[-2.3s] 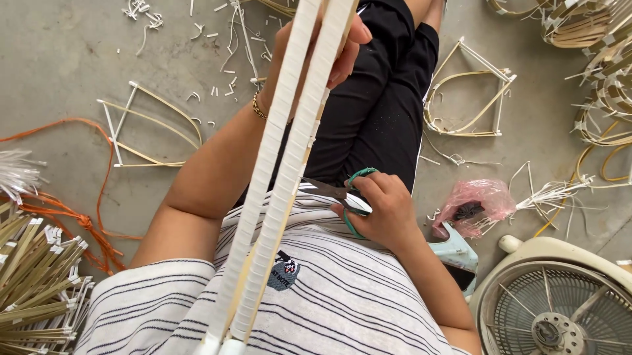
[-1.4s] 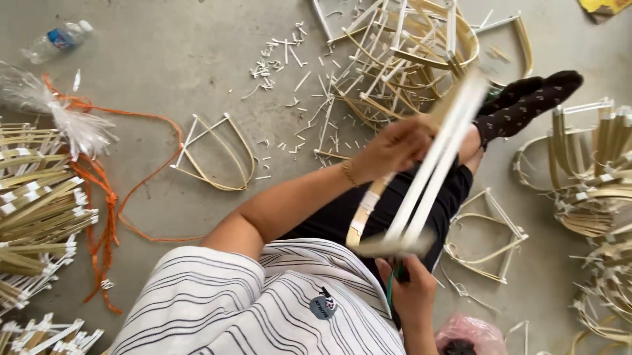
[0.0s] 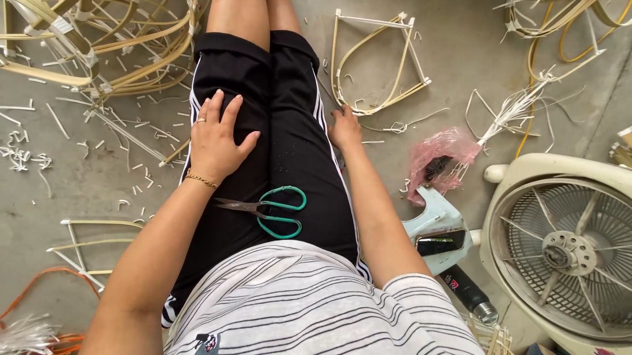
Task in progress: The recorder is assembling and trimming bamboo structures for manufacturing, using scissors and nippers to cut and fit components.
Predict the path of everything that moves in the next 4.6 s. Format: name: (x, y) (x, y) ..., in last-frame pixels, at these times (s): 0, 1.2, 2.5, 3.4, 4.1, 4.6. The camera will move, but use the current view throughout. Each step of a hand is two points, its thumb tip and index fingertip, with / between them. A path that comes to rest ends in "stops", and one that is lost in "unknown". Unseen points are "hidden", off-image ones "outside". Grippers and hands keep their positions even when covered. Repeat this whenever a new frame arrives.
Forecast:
U-shaped bamboo frame with white crossbar: (369, 59) (281, 166) (282, 161) (266, 91) (313, 181) (309, 140)
left hand: (255, 136)/(238, 98) (182, 170)/(212, 180) (219, 185)/(231, 176) (223, 168)/(230, 169) (237, 173)/(239, 166) (252, 168)/(253, 169)
right hand: (330, 127)/(333, 113) (355, 183)/(353, 146) (301, 272)/(316, 250) (238, 192)/(229, 178) (245, 164)/(251, 163) (250, 162)/(247, 157)

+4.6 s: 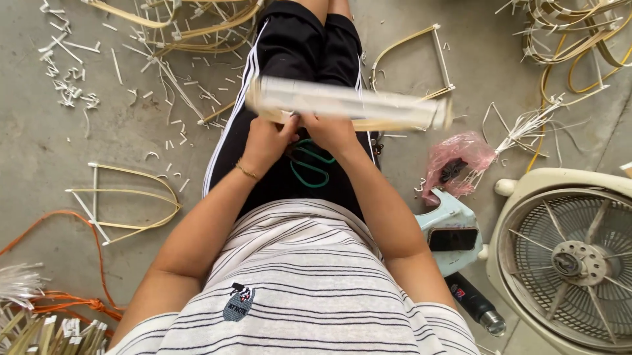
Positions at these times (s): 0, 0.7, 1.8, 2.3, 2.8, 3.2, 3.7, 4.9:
green-handled scissors: (307, 160) (307, 160) (307, 160) (307, 160) (282, 151) (303, 151) (302, 160) (294, 187)
U-shaped bamboo frame with white crossbar: (348, 106) (347, 63) (347, 61) (365, 102) (328, 70) (202, 162) (189, 158) (278, 182)
left hand: (295, 118)/(293, 121) (292, 108)/(294, 112) (294, 111)/(293, 117) (307, 127)/(300, 127) (248, 62)/(243, 64) (213, 56)/(233, 73) (243, 83)/(260, 103) (252, 86)/(259, 88)
right hand: (301, 106)/(297, 103) (317, 120)/(324, 117) (342, 121)/(344, 117) (330, 109)/(338, 109) (302, 171)/(301, 149) (321, 161)/(312, 139) (297, 175)/(310, 143) (320, 205)/(317, 185)

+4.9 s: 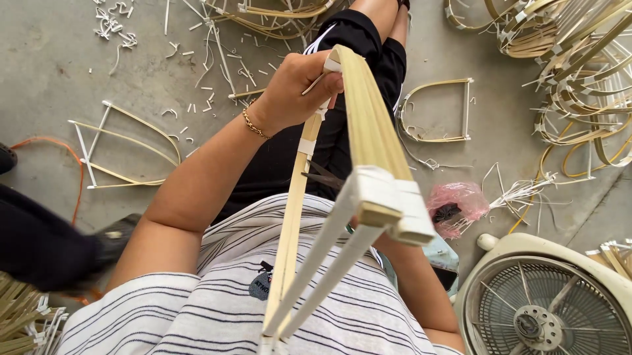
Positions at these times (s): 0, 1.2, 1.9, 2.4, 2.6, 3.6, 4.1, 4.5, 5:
green-handled scissors: (334, 182) (342, 185) (356, 148) (352, 154) (347, 162) (351, 127) stops
U-shaped bamboo frame with white crossbar: (331, 173) (284, 150) (314, 62) (331, 67) (364, 80) (355, 85) (334, 109) outside outside
left hand: (345, 76)/(345, 81) (338, 68)/(333, 87) (330, 125)/(345, 104) (328, 132)/(343, 114) (333, 129)/(342, 120) (312, 118)/(301, 98) (298, 109)/(301, 98) (272, 32)/outside (349, 106)/(356, 70)
right hand: (346, 207)/(351, 188) (333, 194)/(349, 179) (346, 153)/(365, 142) (339, 159)/(356, 152) (335, 161)/(346, 156) (385, 129)/(390, 109) (372, 150)/(377, 130) (409, 158)/(418, 144) (389, 135)/(400, 130)

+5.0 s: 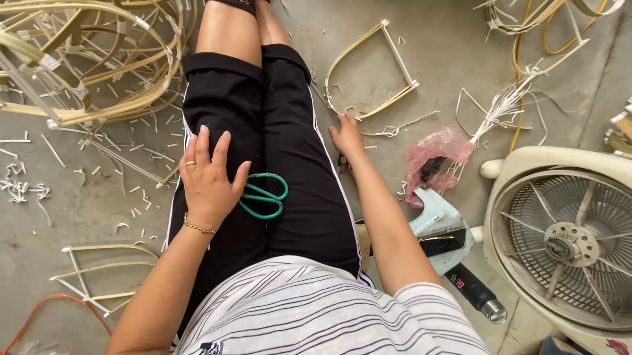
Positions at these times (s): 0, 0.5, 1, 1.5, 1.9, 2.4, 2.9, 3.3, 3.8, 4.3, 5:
U-shaped bamboo frame with white crossbar: (370, 74) (346, 76) (264, 162) (280, 187) (278, 198) (283, 169) (269, 192) (280, 173) (322, 187) (324, 185) (262, 172)
left hand: (246, 163)/(225, 134) (240, 162)/(222, 136) (208, 140)/(197, 122) (203, 175)/(197, 152) (191, 218)/(178, 198) (217, 203)/(211, 186) (210, 198)/(218, 192) (229, 196)/(235, 189) (260, 204)/(268, 214) (264, 203)/(264, 206) (240, 196)/(249, 206)
right hand: (331, 127)/(340, 113) (358, 117)/(356, 119) (278, 265)/(287, 260) (332, 205)/(317, 189) (340, 192)/(325, 175) (366, 217)/(352, 194) (348, 271)/(337, 221) (351, 258)/(342, 202) (264, 262)/(246, 262) (263, 268)/(253, 264) (251, 267)/(241, 248)

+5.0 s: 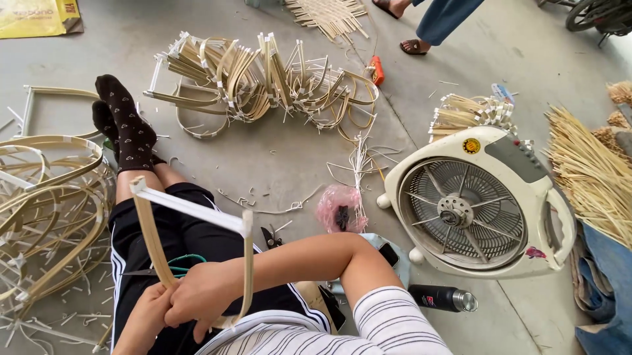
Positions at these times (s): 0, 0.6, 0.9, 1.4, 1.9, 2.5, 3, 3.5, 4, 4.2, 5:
U-shaped bamboo frame with white crossbar: (196, 248) (205, 218) (228, 229) (230, 185) (237, 204) (243, 213) (244, 239) (269, 244) (269, 219) (284, 230) (109, 269)
left hand: (178, 281)/(191, 290) (183, 262)/(197, 273) (182, 261)/(194, 266) (202, 258)/(193, 256) (176, 256)/(183, 251) (173, 261)/(179, 253) (160, 256)/(166, 249) (187, 258)/(192, 266) (187, 257)/(189, 263) (187, 258)/(185, 268) (134, 274)/(145, 273)
right hand: (199, 340)/(185, 325) (196, 270)/(204, 275) (197, 251)/(215, 264) (190, 240)/(198, 253) (206, 283)/(218, 262) (200, 265)/(217, 264) (205, 261)/(208, 274) (215, 302)/(223, 268) (210, 272)/(230, 268) (215, 252)/(233, 259) (204, 259)/(202, 244)

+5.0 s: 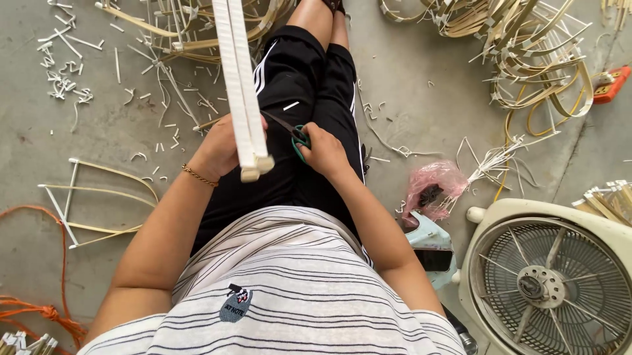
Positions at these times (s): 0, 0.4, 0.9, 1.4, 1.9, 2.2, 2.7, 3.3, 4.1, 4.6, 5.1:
green-handled scissors: (294, 134) (331, 146) (339, 149) (330, 154) (333, 158) (342, 160) (330, 138) (318, 160) (321, 162) (324, 165) (310, 172)
U-shaped bamboo frame with white crossbar: (242, 94) (229, 71) (272, 72) (275, 71) (288, 78) (281, 87) (287, 106) (241, 105) (273, 116) (276, 122) (294, 166)
left hand: (257, 114)/(263, 120) (262, 128)/(275, 114) (276, 143)/(285, 119) (285, 147)/(300, 126) (290, 147)/(305, 126) (289, 150)/(301, 123) (288, 160)/(301, 150) (285, 139)/(300, 127) (288, 139)/(299, 125) (286, 137)/(296, 123) (281, 121)/(285, 95)
right hand: (300, 142)/(306, 129) (329, 156)/(335, 142) (323, 163)/(341, 144) (319, 163)/(336, 143) (325, 163)/(342, 154) (322, 156)/(334, 143) (324, 135)/(343, 126) (322, 171)/(340, 152) (319, 169)/(337, 157) (319, 170)/(341, 170) (314, 180)/(327, 163)

